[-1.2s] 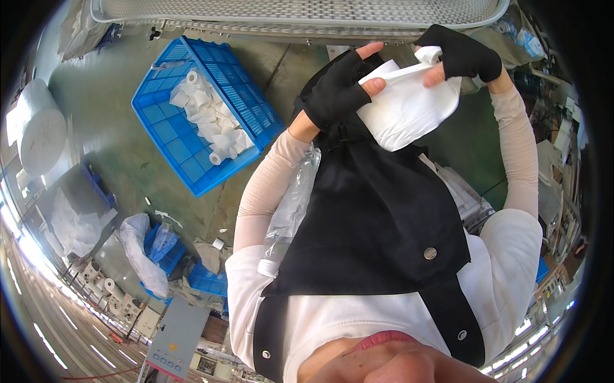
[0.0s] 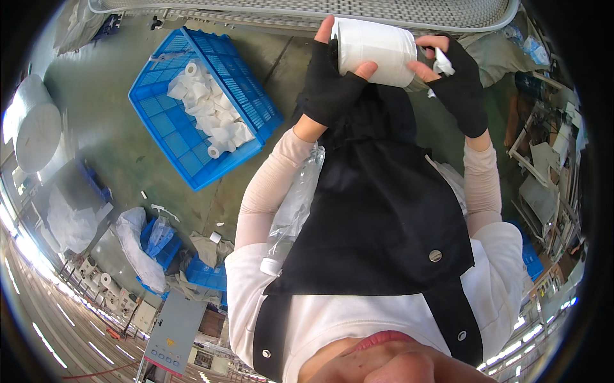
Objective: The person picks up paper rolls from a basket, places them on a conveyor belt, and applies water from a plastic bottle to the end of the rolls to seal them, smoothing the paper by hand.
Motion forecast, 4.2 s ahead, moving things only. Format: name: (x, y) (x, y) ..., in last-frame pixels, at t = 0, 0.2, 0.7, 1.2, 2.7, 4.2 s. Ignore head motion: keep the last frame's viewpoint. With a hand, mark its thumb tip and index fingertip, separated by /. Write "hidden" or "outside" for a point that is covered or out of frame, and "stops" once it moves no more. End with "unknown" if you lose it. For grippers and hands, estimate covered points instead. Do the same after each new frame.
white paper roll: (375, 53) (371, 51) (368, 55) (378, 84) (263, 36) (322, 66)
clear plastic bottle with white cap: (294, 211) (294, 211) (294, 211) (294, 211) (362, 85) (395, 111)
torn white paper scrap: (442, 63) (419, 57) (415, 74) hidden hidden hidden
left hand: (374, 68)/(330, 19) (370, 69)/(331, 19) (364, 65)/(329, 20) (354, 68)/(354, 42) (269, 61)/(215, 55) (346, 98)/(283, 75)
right hand: (411, 63)/(421, 43) (398, 65)/(405, 50) (403, 71)/(403, 62) (414, 109)/(405, 98) (382, 105)/(364, 61) (421, 133)/(402, 88)

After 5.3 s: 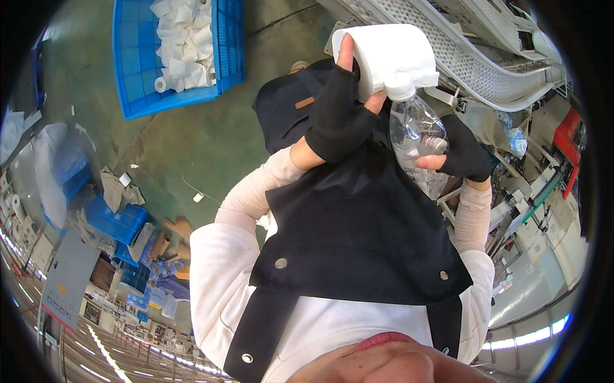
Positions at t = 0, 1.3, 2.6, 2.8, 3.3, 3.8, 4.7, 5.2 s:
white paper roll: (389, 58) (377, 53) (401, 10) (431, 55) (442, 85) (441, 100) (432, 69) (412, 59)
clear plastic bottle with white cap: (417, 140) (433, 128) (282, 178) (270, 216) (303, 213) stops
torn white paper scrap: hidden hidden hidden hidden (485, 132) (488, 132) (470, 98) (459, 79)
left hand: (379, 97)/(343, 35) (368, 92)/(338, 33) (372, 9)/outside (409, 50)/(389, 7) (418, 75)/(406, 32) (422, 93)/(411, 45) (419, 70)/(398, 18) (386, 39)/(379, 14)
right hand: (421, 161)/(423, 133) (428, 147)/(428, 123) (311, 167)/(295, 150) (297, 196)/(278, 177) (465, 118)/(481, 106) (472, 114)/(482, 111) (451, 75)/(478, 64) (455, 64)/(448, 49)

